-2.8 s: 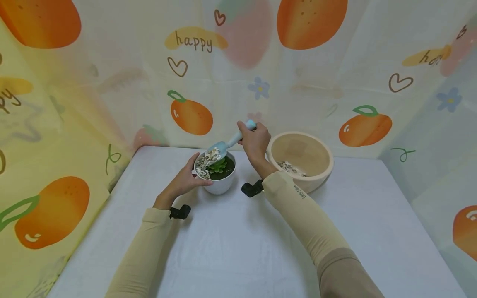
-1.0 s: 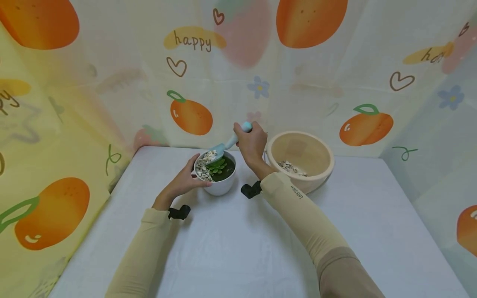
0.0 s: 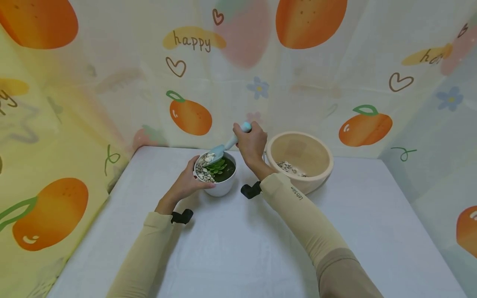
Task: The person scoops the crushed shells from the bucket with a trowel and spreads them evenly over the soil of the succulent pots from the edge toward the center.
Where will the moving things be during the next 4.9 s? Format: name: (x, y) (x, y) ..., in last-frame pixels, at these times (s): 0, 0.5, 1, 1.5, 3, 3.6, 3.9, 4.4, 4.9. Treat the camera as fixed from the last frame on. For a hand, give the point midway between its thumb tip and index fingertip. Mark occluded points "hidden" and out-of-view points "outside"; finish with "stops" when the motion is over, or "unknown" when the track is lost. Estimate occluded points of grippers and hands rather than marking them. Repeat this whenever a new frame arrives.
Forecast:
light blue trowel: (225, 147) (225, 146) (226, 146) (226, 146) (226, 144) (226, 143) (226, 143) (227, 143) (234, 139)
right hand: (235, 128) (235, 129) (235, 128) (235, 128) (232, 128) (231, 127) (230, 127) (233, 126) (242, 119)

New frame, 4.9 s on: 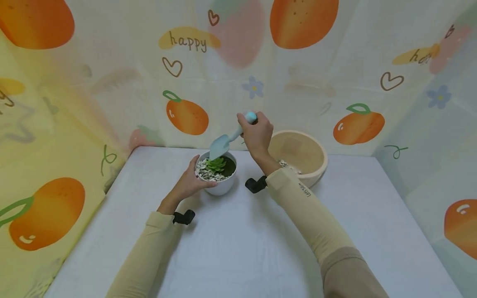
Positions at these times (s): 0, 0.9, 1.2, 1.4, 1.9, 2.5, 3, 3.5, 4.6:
light blue trowel: (230, 137) (246, 134) (255, 131) (263, 127) (283, 124) (308, 123) (317, 129) (318, 134) (301, 152)
left hand: (204, 168) (204, 159) (208, 154) (211, 151) (222, 142) (234, 137) (249, 143) (263, 152) unknown
right hand: (238, 118) (259, 117) (271, 114) (280, 112) (303, 108) (330, 105) (337, 111) (336, 115) (293, 141)

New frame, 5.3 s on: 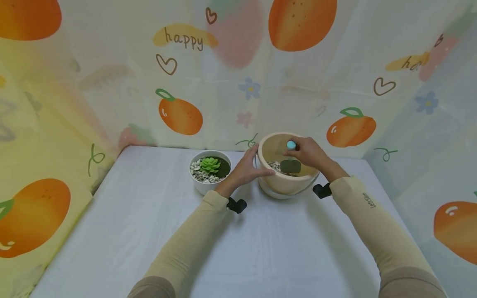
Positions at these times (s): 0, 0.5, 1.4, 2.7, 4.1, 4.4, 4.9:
light blue trowel: (291, 159) (292, 159) (285, 160) (290, 154) (303, 147) (305, 148) (308, 149)
right hand: (282, 152) (285, 149) (284, 145) (302, 137) (318, 131) (325, 131) (330, 133)

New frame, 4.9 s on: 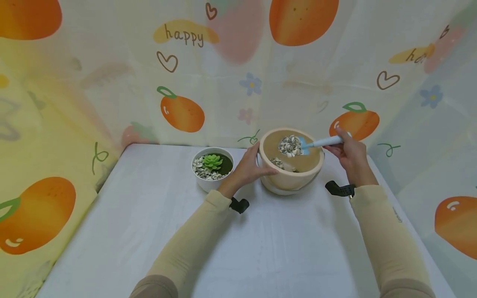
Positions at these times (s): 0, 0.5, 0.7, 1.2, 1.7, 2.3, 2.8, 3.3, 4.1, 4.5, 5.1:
light blue trowel: (310, 145) (310, 146) (311, 146) (311, 146) (310, 145) (309, 143) (302, 139) (293, 136) (277, 135) (268, 135) (257, 134)
left hand: (264, 154) (262, 155) (262, 155) (263, 155) (261, 155) (255, 153) (248, 153) (238, 152) (222, 148) (216, 148) (206, 147)
right hand: (332, 129) (332, 131) (334, 132) (335, 133) (335, 132) (333, 128) (326, 124) (315, 122) (298, 121) (289, 120) (278, 120)

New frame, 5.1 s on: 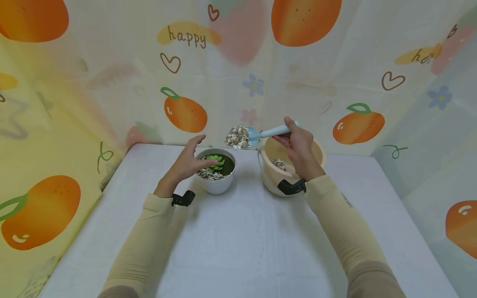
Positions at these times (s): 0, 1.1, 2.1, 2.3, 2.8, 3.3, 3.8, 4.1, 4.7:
light blue trowel: (259, 135) (243, 138) (239, 142) (239, 142) (237, 144) (231, 145) (221, 148) (222, 148) (222, 152)
white pot with green succulent: (216, 171) (216, 171) (216, 172) (216, 172) (217, 172) (210, 172) stops
left hand: (208, 147) (201, 161) (204, 165) (205, 166) (204, 166) (197, 166) (193, 167) stops
right hand: (280, 120) (263, 124) (259, 127) (259, 128) (257, 130) (250, 130) (240, 134) (239, 135) (239, 139)

